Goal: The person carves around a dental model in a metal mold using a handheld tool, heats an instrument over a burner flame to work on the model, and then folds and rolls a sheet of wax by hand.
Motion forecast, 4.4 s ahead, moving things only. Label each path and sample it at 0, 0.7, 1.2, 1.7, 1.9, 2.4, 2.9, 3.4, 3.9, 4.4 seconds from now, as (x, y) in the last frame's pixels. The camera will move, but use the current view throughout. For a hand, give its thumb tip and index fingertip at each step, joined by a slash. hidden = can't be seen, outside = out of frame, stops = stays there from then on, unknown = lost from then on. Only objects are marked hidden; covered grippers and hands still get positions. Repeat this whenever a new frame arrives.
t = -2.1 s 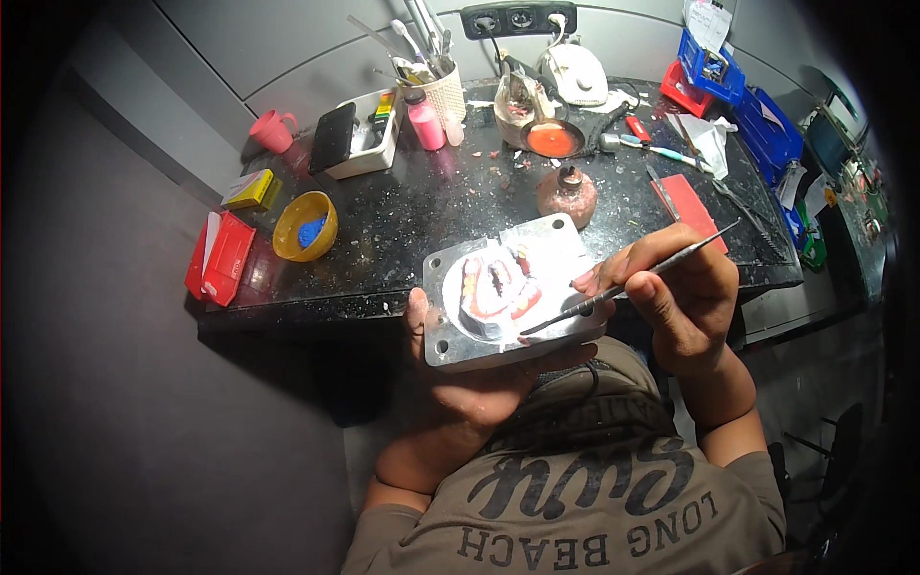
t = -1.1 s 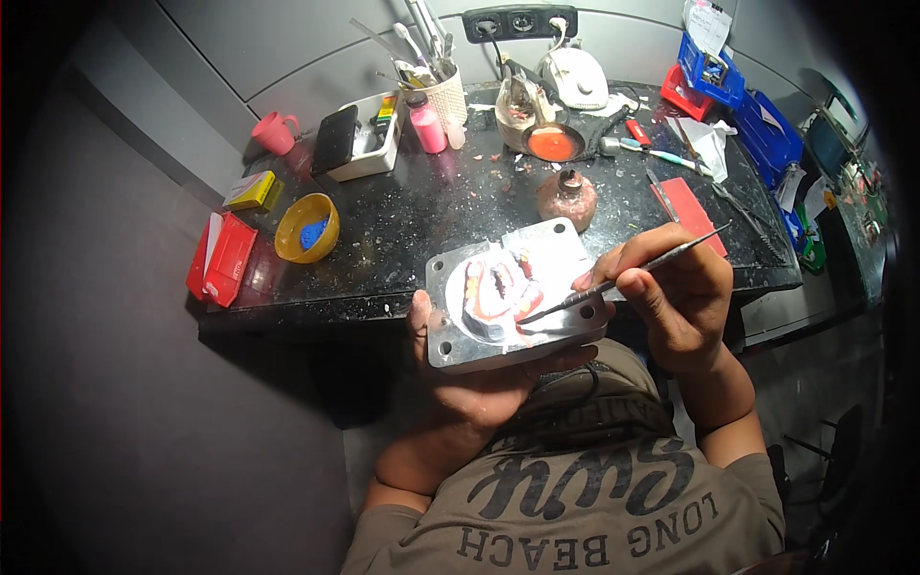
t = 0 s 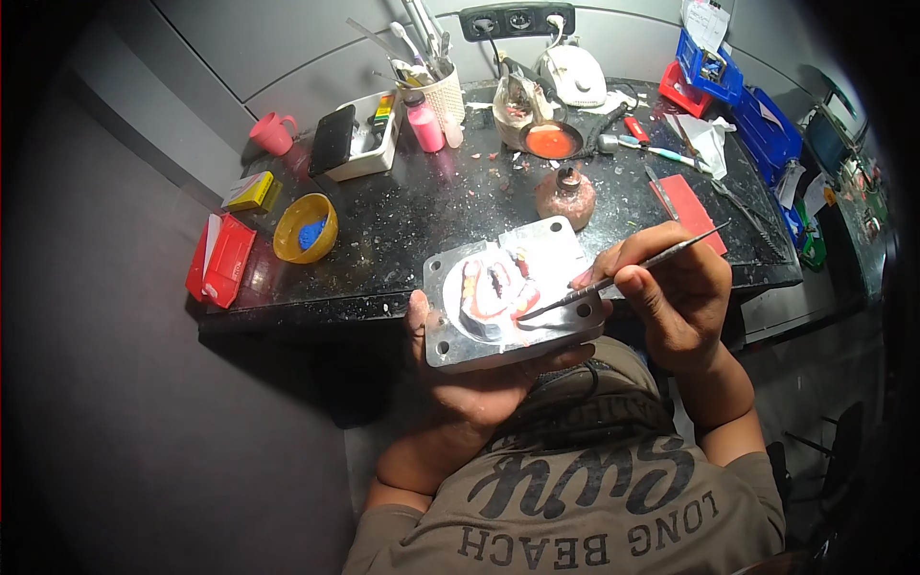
metal mold with dental model: (512, 292) (508, 296) (514, 324) (509, 327) (511, 323) (509, 319) (510, 319) (512, 320) (512, 322) (511, 352)
thin double-ended metal wax spatula: (624, 275) (692, 213) (647, 154) (632, 134) (650, 143) (660, 332) (652, 327) (650, 330) (670, 339) (701, 216)
left hand: (393, 288)/(519, 239) (389, 285)/(526, 241) (530, 290)/(568, 280) (520, 300)/(560, 284) (501, 285)/(567, 277) (414, 321)/(482, 241) (384, 328)/(484, 250) (382, 319)/(477, 247) (435, 301)/(534, 252) (372, 306)/(455, 243)
right hand: (618, 275)/(614, 257) (683, 208)/(668, 202) (653, 140)/(643, 139) (629, 127)/(620, 125) (668, 135)/(649, 130) (674, 321)/(658, 303) (670, 322)/(658, 303) (666, 325)/(655, 305) (680, 325)/(666, 311) (704, 193)/(702, 209)

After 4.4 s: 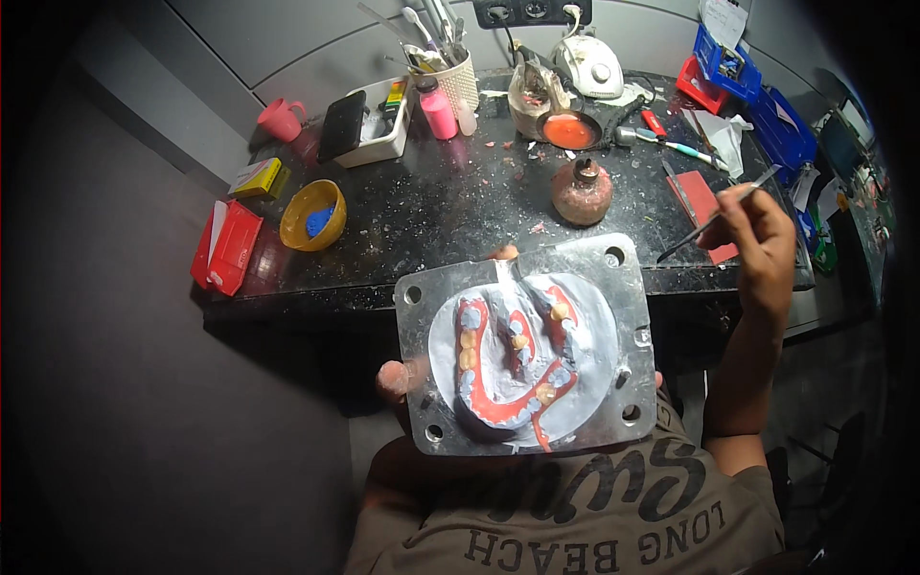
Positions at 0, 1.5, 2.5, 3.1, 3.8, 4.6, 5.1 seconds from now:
metal mold with dental model: (525, 348) (521, 338) hidden hidden (539, 330) stops
thin double-ended metal wax spatula: (720, 216) (677, 227) stops
flat-handled metal scalpel: (680, 196) (680, 196) (697, 199) (766, 201) (801, 220) (671, 359) (756, 240)
left hand: (382, 296)/(470, 233) (471, 302)/(548, 273) unknown
right hand: (724, 192)/(721, 208) (698, 225)/(706, 223) (714, 211)/(714, 211) (746, 205)/(742, 202) (769, 206)/(760, 188) (600, 316)/(558, 247) (706, 202)/(690, 179)

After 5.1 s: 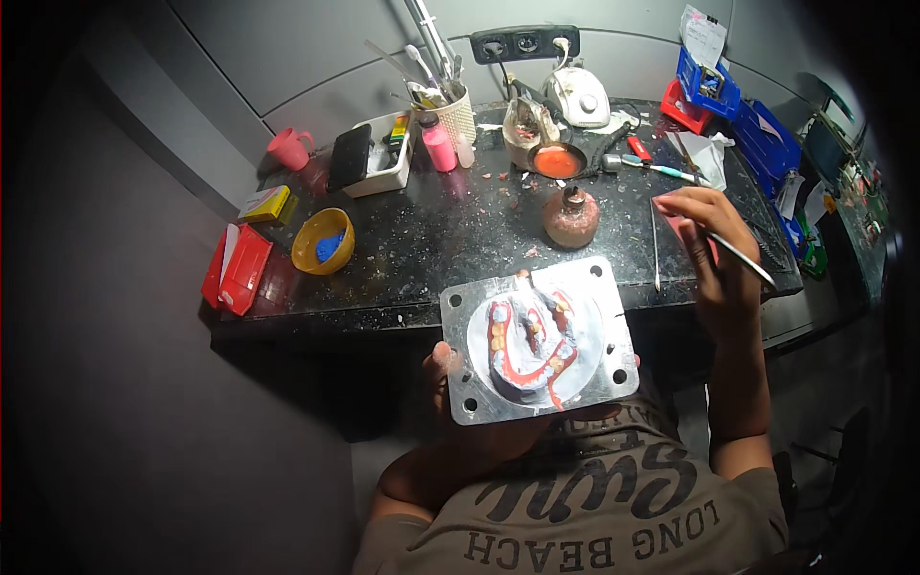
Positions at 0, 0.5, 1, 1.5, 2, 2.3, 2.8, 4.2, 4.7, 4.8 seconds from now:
metal mold with dental model: (538, 342) (534, 347) (530, 348) (528, 350) (517, 343) (495, 347) (482, 356) stops
flat-handled metal scalpel: (723, 244) (730, 229) (733, 233) (732, 234) (736, 234) (729, 284) (651, 479) (657, 476) stops
left hand: (452, 326)/(567, 291) (531, 305)/(587, 301) (510, 312)/(568, 295) (508, 306)/(568, 290) (506, 314)/(556, 287) (468, 304)/(520, 277) (392, 443)/(486, 276) (396, 433)/(473, 279) (382, 452)/(429, 280) (387, 433)/(437, 281)
right hand: (680, 216)/(665, 198) (713, 215)/(705, 209) (710, 215)/(701, 213) (708, 216)/(700, 215) (711, 215)/(703, 210) (671, 347)/(665, 320) (567, 437)/(570, 411) (572, 436)/(569, 411) (576, 434)/(574, 409) (577, 435)/(577, 409)

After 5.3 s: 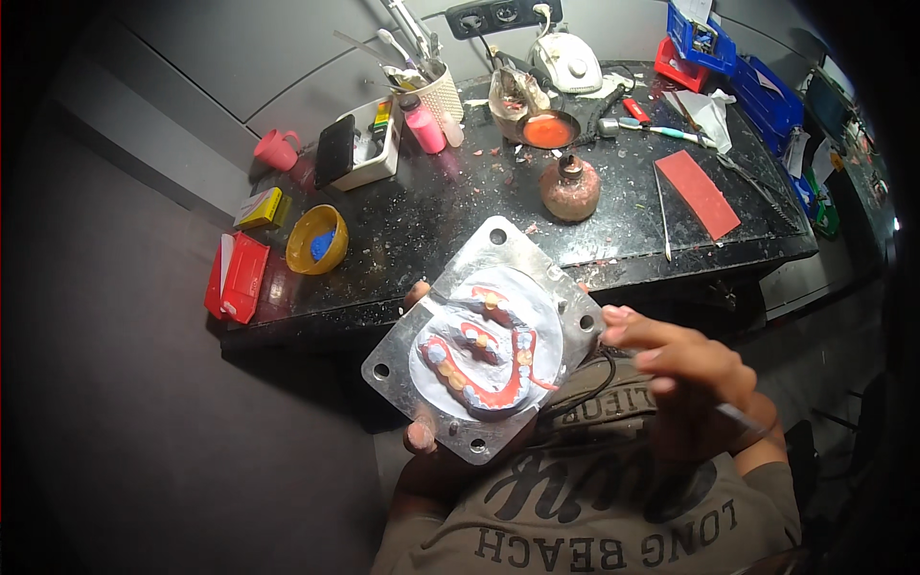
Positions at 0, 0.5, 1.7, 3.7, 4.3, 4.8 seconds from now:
metal mold with dental model: (486, 341) hidden (485, 335) (462, 233) stops
flat-handled metal scalpel: (726, 410) (689, 413) (662, 414) hidden hidden hidden
pink wax sheet: (699, 194) (699, 194) (699, 194) (704, 180) (708, 166) (632, 140)
right hand: (641, 372)/(637, 353) (587, 405)/(583, 385) (584, 415)/(580, 395) (716, 211)/(731, 169) (735, 205)/(733, 159) (689, 148)/(662, 129)

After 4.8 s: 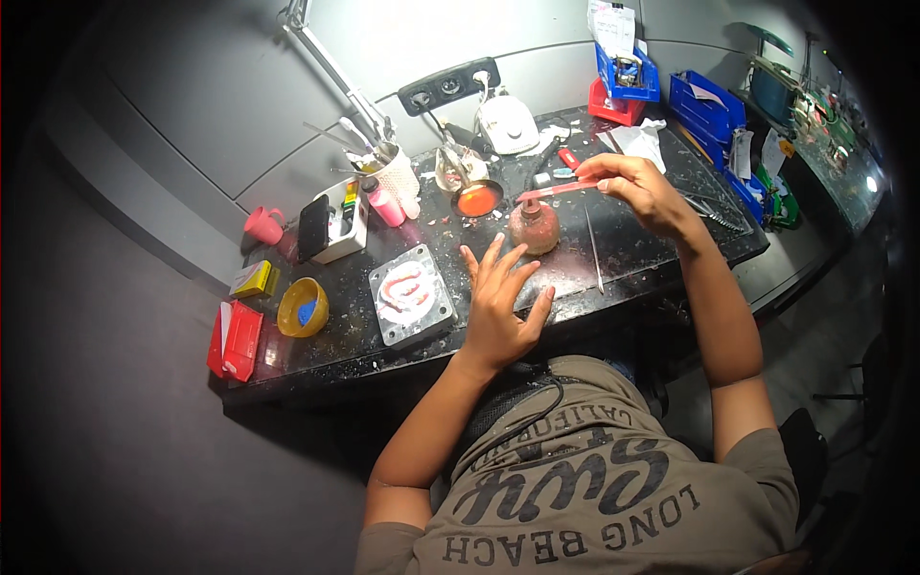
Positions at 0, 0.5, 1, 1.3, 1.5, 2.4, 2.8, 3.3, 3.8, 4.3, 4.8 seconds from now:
right hand: (605, 185)/(583, 172) (602, 185)/(579, 176) (603, 178)/(582, 175) (601, 177)/(584, 177) (597, 176)/(582, 177) (593, 173)/(577, 174) (598, 176)/(576, 176) (589, 175)/(570, 177) (606, 178)/(577, 178) (607, 176)/(589, 180) (617, 178)/(590, 176)

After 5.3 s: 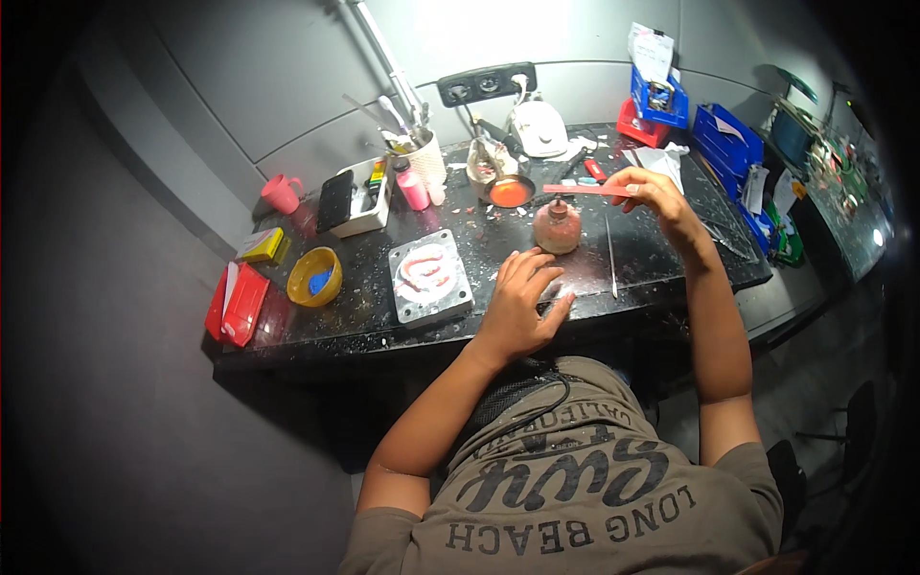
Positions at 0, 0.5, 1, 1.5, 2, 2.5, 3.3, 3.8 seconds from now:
pink wax sheet: (589, 190) (595, 208) (595, 213) (609, 201) (668, 218) (674, 253) stops
right hand: (631, 181)/(613, 187) (619, 184)/(607, 199) (616, 191)/(608, 203) (629, 178)/(620, 192) (689, 248)/(689, 235) (672, 298)/(679, 291) (676, 302)/(679, 292) (680, 299)/(681, 290)

